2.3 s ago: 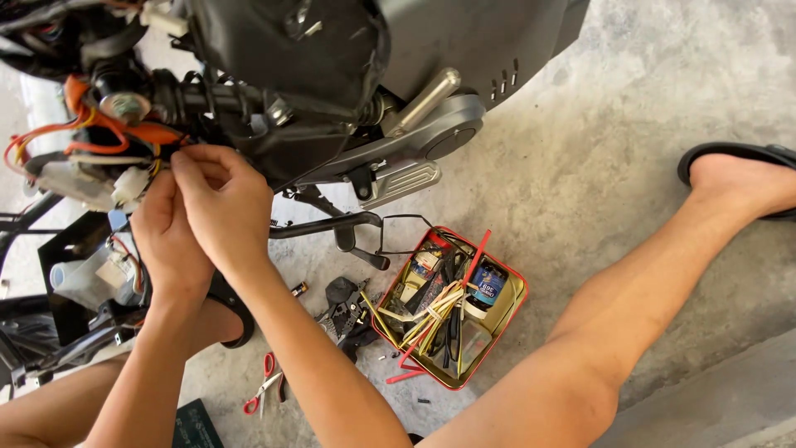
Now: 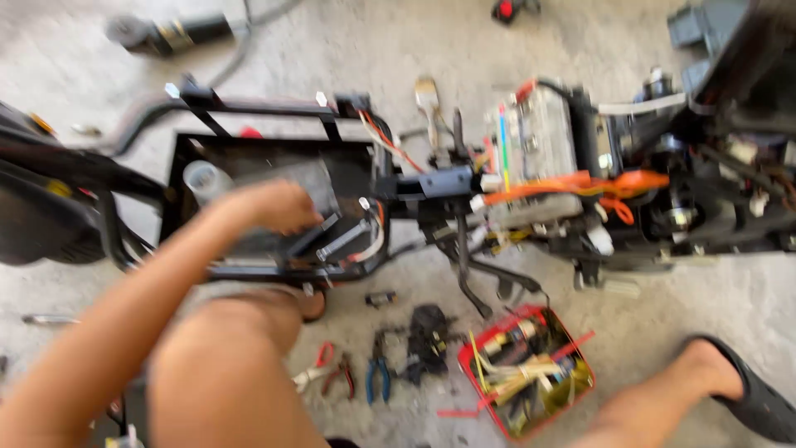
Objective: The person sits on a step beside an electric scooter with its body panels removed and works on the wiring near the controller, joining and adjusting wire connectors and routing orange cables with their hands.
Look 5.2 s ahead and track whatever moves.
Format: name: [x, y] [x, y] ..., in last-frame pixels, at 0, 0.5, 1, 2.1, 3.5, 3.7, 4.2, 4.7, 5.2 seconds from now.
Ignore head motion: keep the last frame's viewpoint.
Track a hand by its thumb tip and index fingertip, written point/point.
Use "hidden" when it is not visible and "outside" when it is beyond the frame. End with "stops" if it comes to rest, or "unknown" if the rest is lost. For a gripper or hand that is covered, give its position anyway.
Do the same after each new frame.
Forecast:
red-handled cutting pliers: [338, 375] [338, 375] [334, 378] [536, 302] hidden hidden [559, 272] hidden hidden
left hand: [320, 224]/[300, 226] [289, 389]/[281, 393] [338, 394]/[314, 388] [548, 301]/[532, 296] [556, 280]/[548, 296] [555, 274]/[540, 294] [570, 280]/[550, 294] [555, 277]/[518, 290] [555, 277]/[521, 293]

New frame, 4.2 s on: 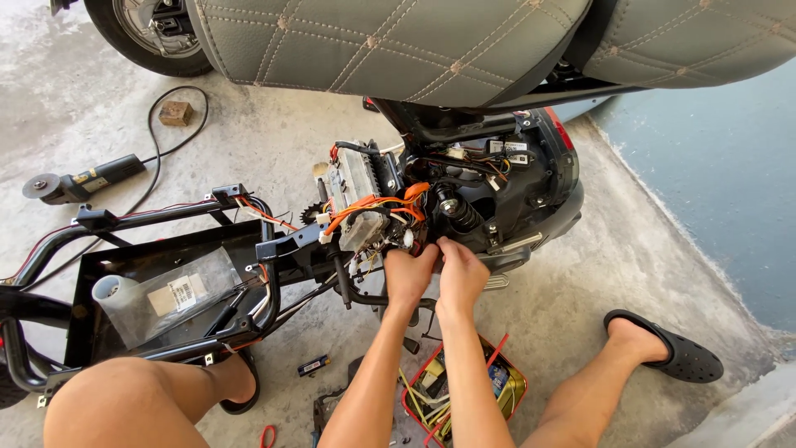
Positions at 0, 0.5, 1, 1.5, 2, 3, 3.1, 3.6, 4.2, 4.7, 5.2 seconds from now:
red-handled cutting pliers: [418, 239] hidden hidden hidden hidden [292, 416] [291, 419] [291, 399] hidden hidden hidden
black cable tie offcut: hidden hidden hidden hidden hidden [385, 420] [384, 426] [376, 447] stops
left hand: [433, 245]/[427, 262] [418, 244]/[400, 263] [419, 244]/[401, 263] [414, 248]/[403, 259] [424, 245]/[409, 255] [294, 427]/[286, 426] [293, 428]/[283, 427] [304, 400]/[295, 398] [308, 403]/[305, 400] [313, 405]/[313, 400] [317, 409]/[316, 407]
right hand: [445, 241]/[441, 240] [444, 238]/[446, 238] [452, 236]/[454, 237] [454, 237]/[456, 237] [457, 238]/[457, 237] [379, 424]/[383, 425] [379, 433]/[383, 434] [412, 260]/[419, 247] [408, 215]/[408, 216] [407, 226]/[410, 225] [419, 219]/[422, 207]

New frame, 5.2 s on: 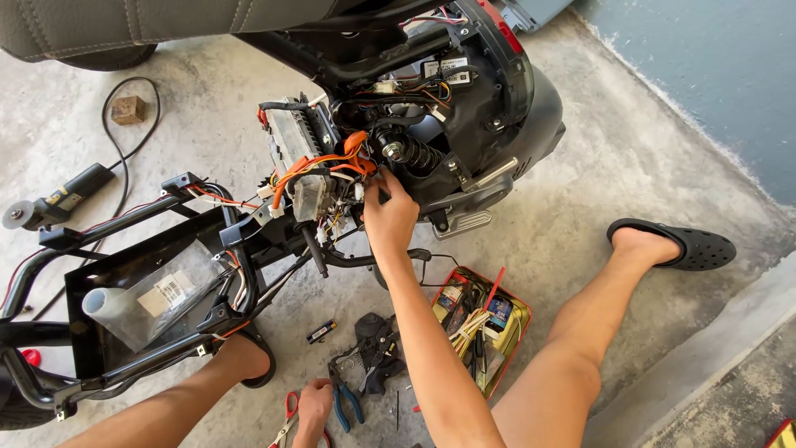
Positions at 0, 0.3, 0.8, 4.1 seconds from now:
right hand: [371, 182]/[375, 168] [369, 173]/[370, 164] [373, 186]/[375, 182] [627, 259]/[618, 245]

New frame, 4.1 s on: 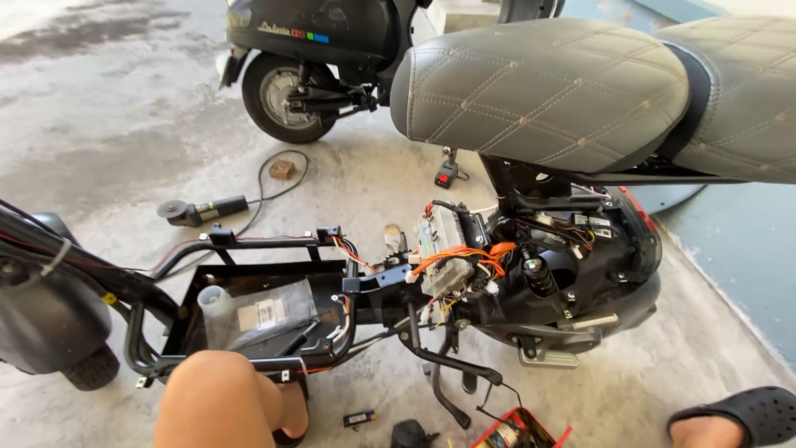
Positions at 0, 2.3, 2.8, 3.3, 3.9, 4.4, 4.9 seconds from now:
thick orange cable with white connector: [442, 256] [439, 287] [453, 290] [451, 254] [460, 258] [418, 303] [425, 302]
thin orange and yellow wire pair: [464, 255] [460, 259] [471, 276] [503, 284] [504, 289] [502, 292] [496, 292]
right hand: [689, 432]/[678, 415] [448, 300]/[453, 276] [453, 324]/[453, 298] [513, 312]/[517, 303] [520, 317]/[526, 311] [517, 320]/[520, 314] [503, 323]/[509, 316]

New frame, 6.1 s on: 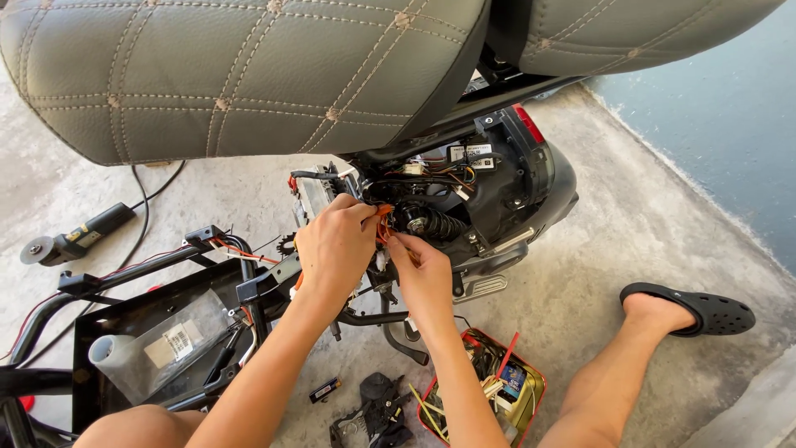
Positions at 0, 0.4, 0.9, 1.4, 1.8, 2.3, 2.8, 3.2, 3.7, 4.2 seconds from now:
thick orange cable with white connector: [302, 276] [298, 265] [372, 230] [394, 307] [412, 293] [410, 297] stops
thin orange and yellow wire pair: [387, 234] [387, 234] [402, 296] [406, 283] [392, 243] stops
left hand: [374, 215]/[373, 214] [373, 211]/[370, 213] [368, 223]/[360, 236] [387, 268]/[396, 280] [360, 215]/[371, 184] [359, 213]/[378, 197] [345, 208]/[361, 196] [344, 228]/[371, 201] [355, 234]/[377, 205] [364, 213]/[377, 196]
right hand: [392, 241]/[386, 237] [393, 241]/[389, 236] [398, 240]/[387, 236] [402, 238]/[386, 241] [399, 256]/[390, 246] [399, 260]/[392, 248] [397, 261]/[392, 248] stops

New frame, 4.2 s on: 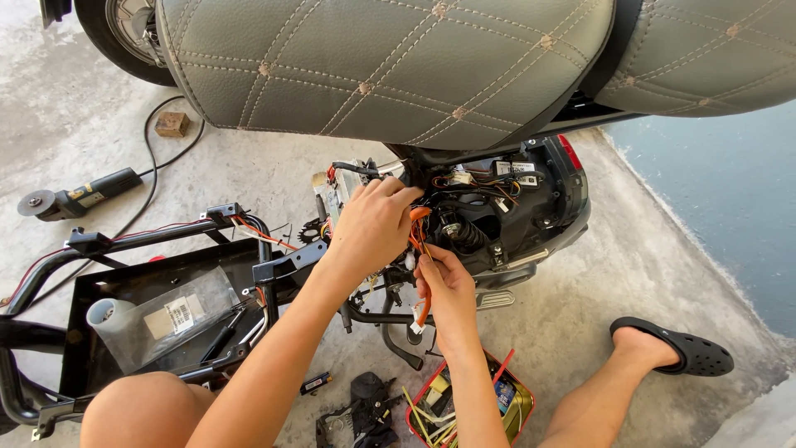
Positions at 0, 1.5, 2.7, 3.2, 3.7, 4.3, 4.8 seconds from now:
red-handled cutting pliers: hidden hidden outside outside [347, 428] hidden hidden
thick orange cable with white connector: [427, 296] [423, 292] [420, 272] [420, 272] [420, 272] hidden hidden
thin orange and yellow wire pair: [419, 243] [422, 251] [435, 261] [435, 261] [435, 261] hidden hidden
left hand: [406, 208]/[419, 192] [432, 180]/[459, 171] outside outside [340, 447]/[328, 441] [430, 227]/[406, 215] [424, 221]/[410, 215]
right hand: [423, 258]/[417, 249] [422, 269]/[414, 257] outside outside/[395, 444] [472, 344]/[469, 328] [429, 196]/[434, 185] [438, 184]/[437, 178]

